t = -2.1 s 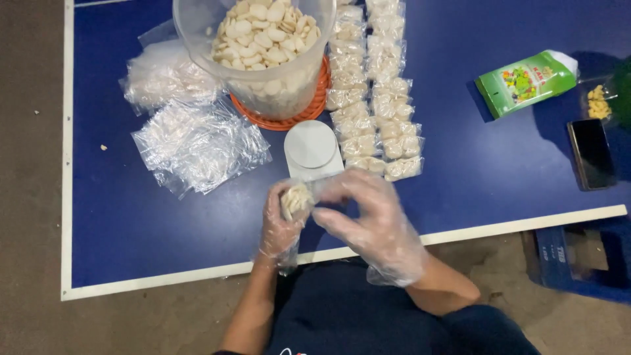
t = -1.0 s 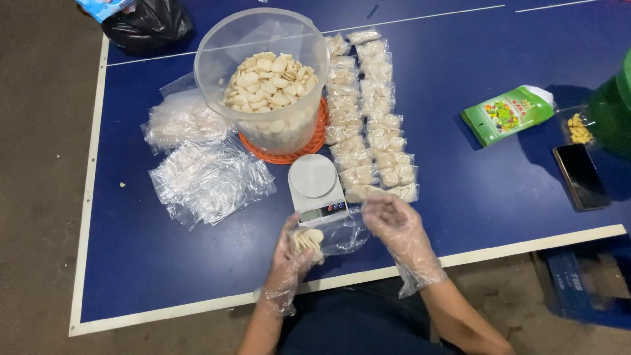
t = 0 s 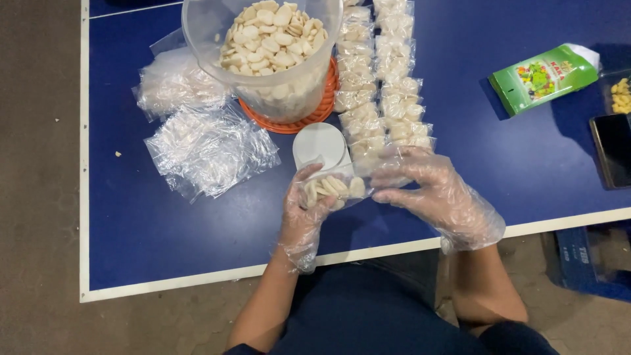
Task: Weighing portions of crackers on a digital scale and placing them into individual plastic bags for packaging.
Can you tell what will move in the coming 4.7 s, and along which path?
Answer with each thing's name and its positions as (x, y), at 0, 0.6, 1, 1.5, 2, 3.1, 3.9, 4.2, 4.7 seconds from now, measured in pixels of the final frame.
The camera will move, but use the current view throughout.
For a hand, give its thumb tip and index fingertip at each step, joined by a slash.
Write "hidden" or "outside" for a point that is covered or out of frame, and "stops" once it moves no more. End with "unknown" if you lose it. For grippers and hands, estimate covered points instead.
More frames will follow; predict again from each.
clear plastic bag of crackers: (333, 188) (352, 196) (347, 190) (341, 188) (317, 172) (341, 163) (345, 175) (350, 189) (355, 179)
left hand: (341, 197)/(320, 164) (350, 202)/(341, 176) (350, 199)/(337, 175) (349, 200)/(331, 176) (324, 176)/(319, 160) (346, 180)/(323, 151) (336, 168)/(348, 142) (340, 170)/(358, 149) (351, 174)/(345, 165)
right hand: (379, 198)/(379, 171) (376, 195)/(379, 169) (382, 183)/(391, 166) (385, 171)/(392, 112) (395, 147)/(422, 103) (347, 193)/(358, 144) (343, 182)/(343, 160) (333, 202)/(333, 176) (355, 168)/(363, 162)

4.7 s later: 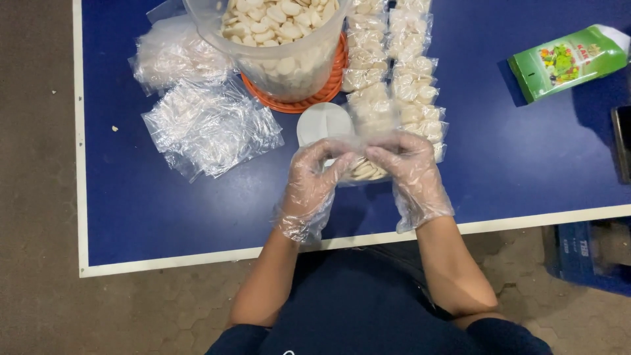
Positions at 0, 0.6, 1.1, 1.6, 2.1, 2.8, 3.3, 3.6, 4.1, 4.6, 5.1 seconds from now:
clear plastic bag of crackers: (363, 164) (359, 164) (357, 164) (358, 177) (358, 177) (351, 171) (354, 179) (353, 171) (353, 167) (405, 98) outside
left hand: (359, 158)/(353, 148) (356, 158)/(347, 151) (356, 159)/(356, 150) (346, 162)/(348, 153) (345, 165)/(346, 159) (366, 171)/(358, 152) (363, 185)/(358, 163) (358, 174)/(348, 162) (368, 179)/(354, 151) (304, 143)/(310, 145) (274, 138)/(286, 140)
right hand: (363, 152)/(372, 146) (363, 152)/(373, 134) (353, 150)/(363, 152) (363, 164)/(356, 150) (361, 214)/(355, 132) (353, 168)/(352, 158) (357, 160)/(353, 150) (365, 162)/(354, 149) (351, 176)/(351, 153) (386, 104)/(391, 82) outside

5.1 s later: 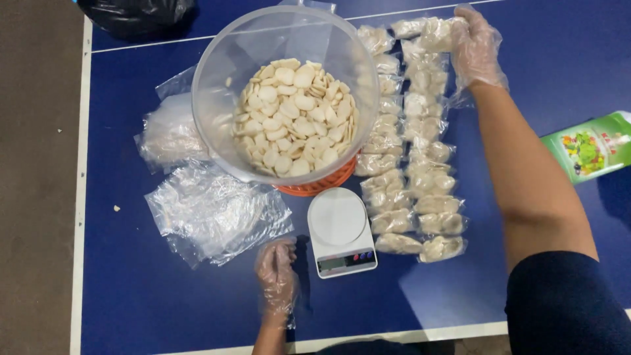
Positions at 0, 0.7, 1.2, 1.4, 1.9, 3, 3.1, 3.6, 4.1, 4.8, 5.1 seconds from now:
clear plastic bag of crackers: (440, 35) (408, 39) hidden hidden hidden hidden hidden hidden hidden hidden hidden
empty clear plastic bag: hidden hidden hidden hidden hidden hidden hidden (226, 223) (233, 233) (291, 278) (361, 271)
empty clear plastic bag: hidden hidden hidden hidden hidden hidden hidden hidden (216, 295) outside outside
left hand: (279, 246)/(292, 244) (281, 242)/(292, 246) (280, 244)/(291, 248) (281, 245)/(291, 247) (281, 244)/(291, 248) (227, 240)/(224, 246) (226, 239)/(224, 244) (232, 227)/(201, 228) (220, 241)/(212, 243) (272, 307)/(272, 306) (349, 299)/(341, 304)
right hand: (462, 23)/(456, 9) (415, 26)/(409, 23) (361, 45)/(368, 13) (357, 64)/(360, 33) (365, 60)/(373, 31) (495, 181)/(486, 170) (496, 182)/(486, 172) (496, 196)/(487, 187) (496, 201)/(487, 195) (464, 262)/(457, 248) (375, 264)/(389, 235)

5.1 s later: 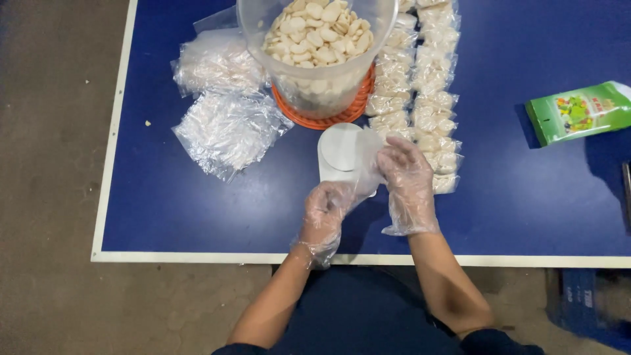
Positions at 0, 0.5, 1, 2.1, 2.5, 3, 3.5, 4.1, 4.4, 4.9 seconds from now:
empty clear plastic bag: (361, 166) (370, 175) (380, 175) (408, 158) (380, 147) (407, 185) (406, 191) (395, 200) (391, 194) (381, 190)
empty clear plastic bag: (357, 168) (367, 178) (335, 165) (289, 158) stops
left hand: (347, 191)/(341, 196) (358, 162)/(361, 157) (312, 146)/(329, 151) (389, 180)/(373, 151) (364, 158)/(352, 173) (328, 151)/(331, 153) (305, 152)/(298, 143) (393, 191)/(390, 169) (397, 201)/(390, 172) (391, 187)/(376, 175)
right hand: (374, 156)/(389, 135) (381, 166)/(408, 135) (406, 149)/(418, 157) (439, 138)/(443, 140) (368, 209)/(449, 157) (413, 163)/(425, 153) (436, 161)/(429, 145) (386, 175)/(411, 181) (413, 165)/(413, 145) (391, 175)/(407, 151)

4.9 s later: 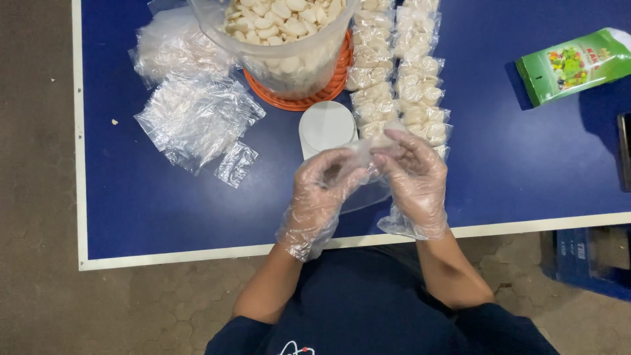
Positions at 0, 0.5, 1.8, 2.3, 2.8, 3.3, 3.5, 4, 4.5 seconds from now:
empty clear plastic bag: (365, 176) (362, 172) (349, 207) (356, 219) (343, 243) (333, 257) (314, 260) (333, 247) (345, 206)
left hand: (375, 172)/(358, 160) (360, 167)/(347, 159) (343, 164)/(337, 163) (347, 167)/(342, 163) (334, 159)/(340, 164) (350, 167)/(350, 189) (351, 158)/(354, 185) (367, 191)/(362, 209) (354, 214)/(357, 162)
right hand: (374, 158)/(389, 130) (366, 162)/(402, 114) (346, 187)/(351, 153) (358, 169)/(361, 168) (375, 173)/(376, 171) (353, 215)/(353, 224) (363, 215)/(345, 221) (354, 246)/(336, 229) (343, 211)/(344, 196)

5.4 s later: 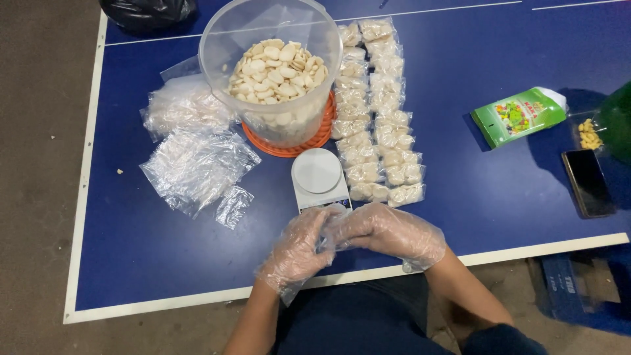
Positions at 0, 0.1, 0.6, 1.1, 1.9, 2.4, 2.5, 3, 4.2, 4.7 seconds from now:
empty clear plastic bag: (333, 232) (333, 231) (327, 232) (256, 175) (259, 154) (267, 157) stops
handful of pale crackers: hidden hidden hidden hidden hidden hidden hidden (272, 61) hidden (283, 147)
left hand: (331, 252)/(339, 213) (333, 252)/(340, 212) (332, 250)/(334, 215) (278, 171)/(251, 153) (272, 151)/(238, 135) (280, 154)/(260, 139) (282, 155)/(263, 140) stops
right hand: (338, 249)/(325, 247) (333, 254)/(321, 247) (329, 253)/(321, 248) (361, 209)/(361, 202) (247, 35)/(239, 9) (261, 73)/(271, 62) (285, 74)/(275, 69) (276, 76)/(269, 61) unknown

